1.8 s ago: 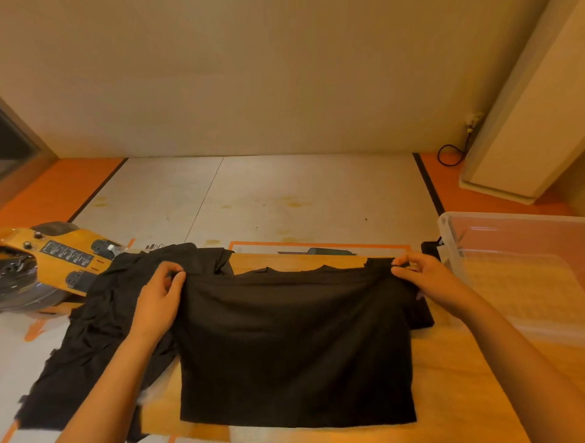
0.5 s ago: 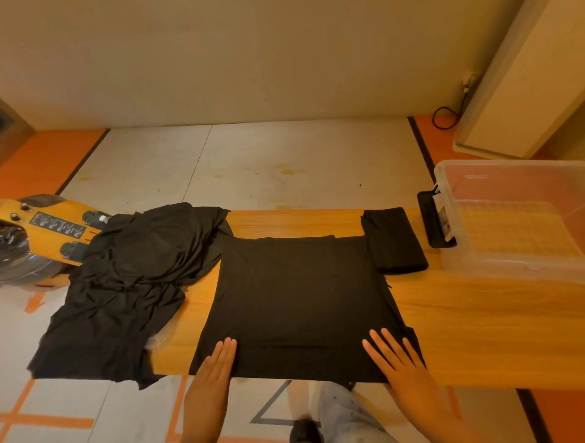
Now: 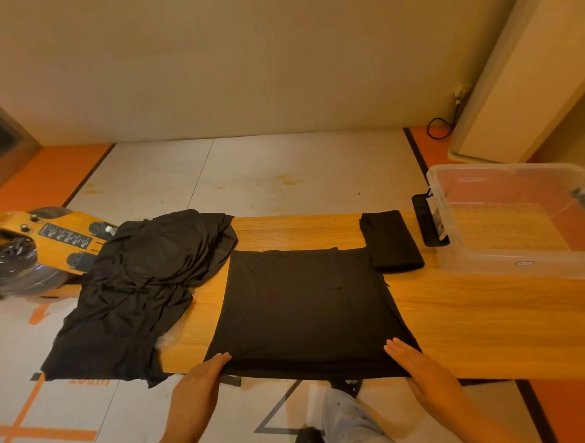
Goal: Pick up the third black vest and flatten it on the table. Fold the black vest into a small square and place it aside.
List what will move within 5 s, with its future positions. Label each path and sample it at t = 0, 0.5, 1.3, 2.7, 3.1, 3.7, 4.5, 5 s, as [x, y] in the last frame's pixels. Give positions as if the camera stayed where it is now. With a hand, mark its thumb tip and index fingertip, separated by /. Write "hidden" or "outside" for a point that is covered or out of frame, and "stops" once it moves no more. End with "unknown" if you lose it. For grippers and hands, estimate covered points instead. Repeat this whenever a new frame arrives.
black vest: [306, 312] [296, 257] [305, 259] [298, 259] [225, 236] [293, 280] [308, 284] [308, 288]
left hand: [220, 371]/[233, 342] [149, 230]/[160, 219] [103, 221]/[121, 217] [184, 205]/[187, 207] [41, 140]/[48, 140] [308, 201]/[303, 173] [301, 310]/[283, 291] [278, 320]/[265, 298]
right hand: [399, 383]/[385, 330] [416, 218]/[405, 204] [473, 163]/[454, 163] [373, 225]/[364, 226] [281, 222]/[266, 227] [370, 310]/[366, 310] [342, 305]/[343, 280] [327, 319]/[335, 313]

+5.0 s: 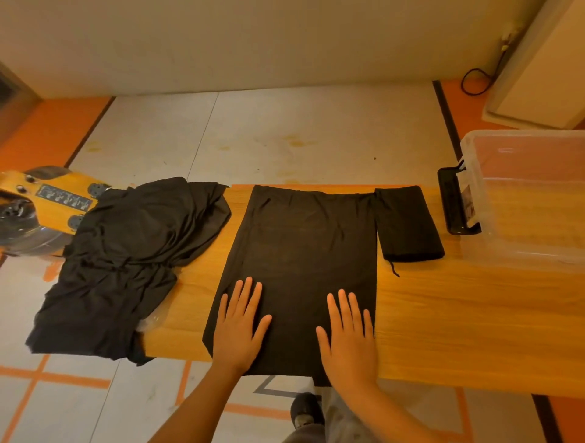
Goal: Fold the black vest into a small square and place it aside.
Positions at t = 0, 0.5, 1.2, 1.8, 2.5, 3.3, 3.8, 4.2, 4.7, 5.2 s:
black vest: [303, 276] [293, 280] [293, 283] [294, 278] stops
left hand: [268, 311]/[256, 283] [238, 312]/[218, 291] [221, 318]/[220, 323] [224, 318]/[226, 322] [212, 306]/[213, 313] [252, 296]/[238, 274] [302, 215]/[298, 200] [321, 193]/[319, 192] [308, 221]/[301, 199] [268, 280]/[253, 261]
right hand: [322, 315]/[333, 304] [322, 288]/[334, 275] [248, 217]/[241, 203] [248, 208]/[247, 209] [240, 200]/[240, 199] [316, 232]/[316, 209] [327, 244]/[342, 217] [329, 244]/[344, 227] [330, 243]/[343, 224] [318, 281]/[325, 260]

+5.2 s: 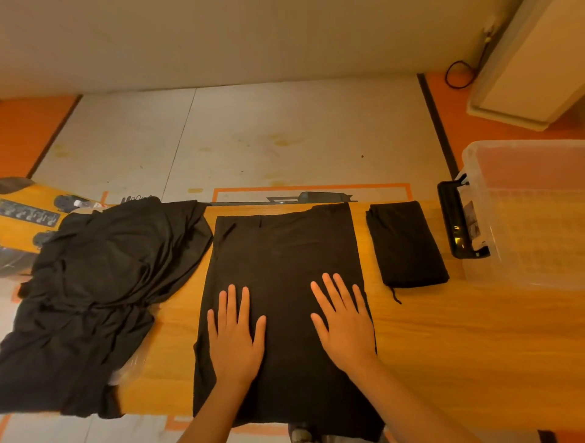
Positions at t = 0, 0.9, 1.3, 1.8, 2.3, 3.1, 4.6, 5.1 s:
black vest: [288, 306] [290, 313] [293, 309] [291, 298] [290, 304] [288, 322] [295, 294] [294, 289]
left hand: [258, 315]/[240, 291] [248, 372]/[240, 339] [265, 371]/[254, 336] [264, 354]/[254, 315] [240, 423]/[258, 368] [218, 404]/[241, 400] [235, 261]/[238, 257] [231, 247]/[222, 246]
right hand: [314, 313]/[320, 286] [346, 343]/[353, 321] [312, 368]/[318, 341] [317, 354]/[325, 325] [336, 436]/[330, 362] [368, 401]/[351, 385] [353, 245]/[363, 227] [361, 245]/[368, 221]

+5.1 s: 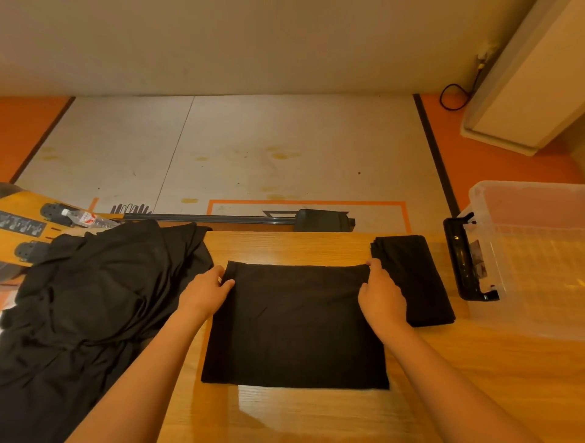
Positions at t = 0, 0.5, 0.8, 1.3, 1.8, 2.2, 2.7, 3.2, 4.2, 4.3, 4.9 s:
black vest: [297, 324] [298, 328] [297, 318] [286, 237] [293, 287] [296, 321] [282, 344] [294, 360] [293, 363] [292, 360] [294, 354]
left hand: [232, 278]/[222, 274] [245, 294]/[245, 284] [237, 282]/[234, 278] [190, 267]/[199, 259] [266, 326]/[251, 291] [265, 376]/[256, 335] [286, 386]/[269, 346] [249, 409]/[236, 370] outside outside outside
right hand: [366, 280]/[373, 254] [351, 276]/[350, 266] [353, 265]/[351, 259] [371, 264]/[363, 257] [334, 325]/[334, 288] [320, 400]/[322, 361] [317, 372]/[311, 339] [302, 408]/[309, 362] [270, 411]/[263, 377] [256, 433]/[251, 393] outside/[259, 430]

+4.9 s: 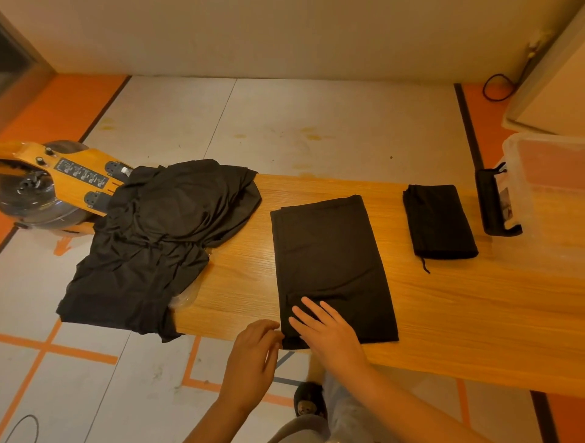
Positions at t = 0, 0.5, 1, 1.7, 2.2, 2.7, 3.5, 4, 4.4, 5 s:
black vest: [329, 269] [329, 269] [330, 270] [332, 267] [328, 269] [330, 273] [334, 280] [355, 194] [370, 157] [358, 131]
left hand: [281, 340]/[285, 339] [283, 229]/[281, 219] [291, 205]/[286, 207] [294, 215]/[279, 200] [313, 304]/[300, 277] [306, 349]/[321, 318] [301, 324]/[318, 324] [293, 142]/[305, 148] [309, 69]/[318, 77] [303, 150]/[307, 142]
right hand: [305, 355]/[294, 327] [321, 309]/[318, 293] [354, 299]/[353, 283] [349, 294]/[354, 272] [355, 282]/[359, 258] [343, 373]/[344, 316] [369, 346]/[357, 320] [448, 141]/[433, 142] [471, 67]/[454, 80] [413, 139]/[404, 137]

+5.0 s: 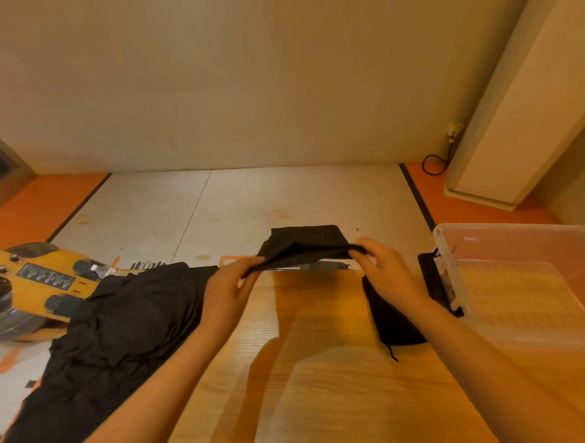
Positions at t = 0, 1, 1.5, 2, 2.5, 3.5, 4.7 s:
black vest: [304, 247] [307, 396] [311, 385] [312, 359] [312, 339] [312, 349] [314, 351]
left hand: [259, 267]/[263, 258] [294, 401]/[291, 380] [286, 324]/[275, 301] [305, 320]/[297, 297] [305, 302]/[295, 280] [293, 415]/[286, 380] [294, 333]/[275, 313]
right hand: [350, 250]/[343, 248] [315, 400]/[312, 369] [324, 313]/[325, 289] [314, 322]/[313, 302] [317, 302]/[319, 278] [339, 397]/[340, 373] [339, 332]/[348, 308]

